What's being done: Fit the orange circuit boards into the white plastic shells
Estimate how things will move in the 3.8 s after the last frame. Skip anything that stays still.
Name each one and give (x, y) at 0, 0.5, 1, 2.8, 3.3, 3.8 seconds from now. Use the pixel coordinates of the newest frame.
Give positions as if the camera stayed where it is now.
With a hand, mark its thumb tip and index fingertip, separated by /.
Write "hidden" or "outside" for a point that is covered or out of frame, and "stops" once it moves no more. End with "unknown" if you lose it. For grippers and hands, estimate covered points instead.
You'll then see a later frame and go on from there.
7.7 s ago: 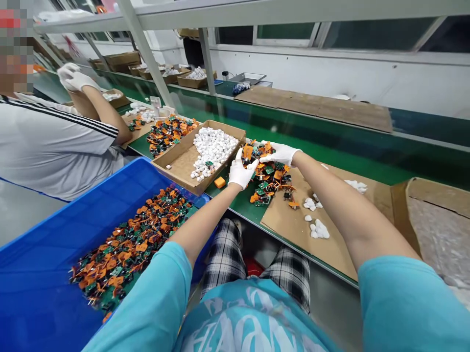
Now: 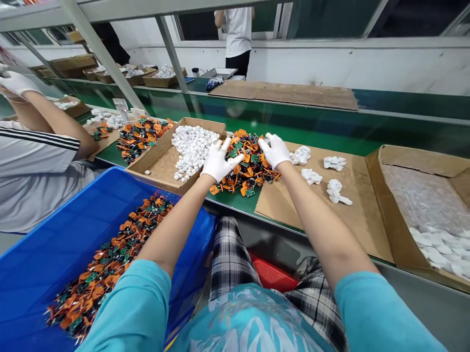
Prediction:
handful of orange circuit boards: hidden hidden hidden (105, 211) (237, 137) hidden
right hand: (255, 140)/(260, 135) (243, 158)/(243, 137) (174, 222)/(171, 214) (117, 221)/(114, 194) (235, 139)/(240, 128) (258, 155)/(260, 136)

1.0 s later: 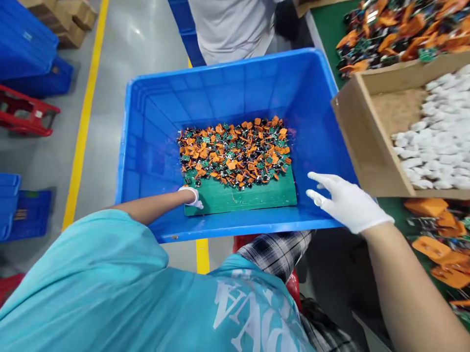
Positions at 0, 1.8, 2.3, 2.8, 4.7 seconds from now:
handful of orange circuit boards: hidden (315, 121) outside hidden hidden
right hand: (308, 190)/(306, 172) (309, 150)/(343, 104) unknown

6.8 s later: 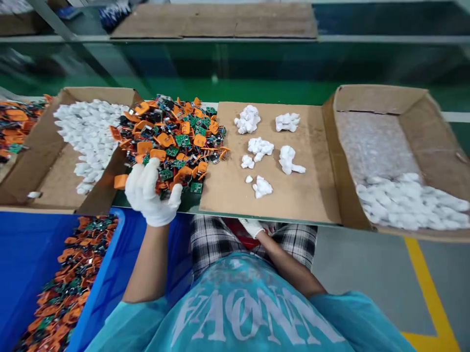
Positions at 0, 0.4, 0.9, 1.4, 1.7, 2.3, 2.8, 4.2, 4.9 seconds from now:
left hand: (180, 185)/(155, 164) (202, 199)/(195, 183) (234, 186)/(232, 171) (231, 184)/(227, 168) (230, 184)/(227, 169) (215, 201)/(218, 194) (202, 190)/(196, 179) (239, 177)/(241, 167) (239, 176)/(245, 166)

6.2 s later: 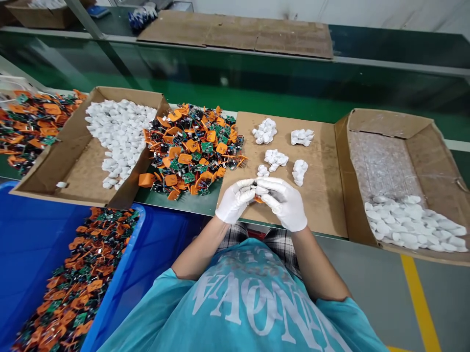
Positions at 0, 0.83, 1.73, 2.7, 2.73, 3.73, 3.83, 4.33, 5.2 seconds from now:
orange plug circuit board: (257, 193) (257, 203) hidden (269, 199) (269, 199) (269, 199) (269, 199) (269, 199) (270, 176)
left hand: (256, 192)/(253, 182) (261, 190)/(264, 191) (184, 183)/(232, 161) (242, 192)/(236, 164) (243, 192)/(236, 163) (235, 207)/(270, 202) (226, 205)/(266, 201) (263, 212)/(262, 206) (254, 190)/(251, 178)
right hand: (258, 192)/(256, 184) (261, 194)/(257, 182) (227, 188)/(226, 191) (238, 209)/(226, 195) (235, 210)/(223, 197) (277, 203)/(247, 183) (265, 202)/(239, 194) (274, 230)/(239, 209) (274, 177)/(271, 167)

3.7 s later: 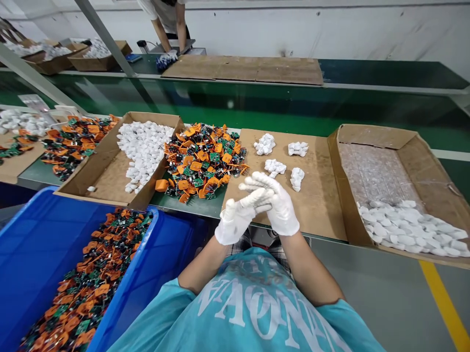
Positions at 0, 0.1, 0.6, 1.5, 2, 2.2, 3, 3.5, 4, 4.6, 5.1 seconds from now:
orange plug circuit board: (263, 188) (263, 188) (263, 188) (267, 177) (252, 187) (250, 190) (241, 198) (240, 192) (245, 194) (247, 195) (234, 208)
small white piece: hidden hidden hidden hidden (260, 193) (256, 190) (251, 203) (253, 202) hidden hidden (250, 207)
left hand: (237, 199)/(268, 198) (230, 198)/(264, 197) (261, 206)/(261, 203) (255, 191)/(252, 182) (254, 188)/(259, 191) (250, 184)/(256, 187) (249, 182)/(254, 199) (246, 188)/(260, 206) (248, 193)/(255, 209) (249, 199)/(257, 220) (259, 210)/(258, 198)
right hand: (270, 194)/(248, 182) (261, 194)/(241, 192) (270, 220)/(241, 203) (272, 179)/(270, 172) (268, 198)/(261, 190) (257, 207)/(253, 191) (253, 205)/(245, 189) (245, 206)/(242, 194) (250, 207)/(248, 199) (250, 214)/(249, 198) (257, 212)/(256, 198)

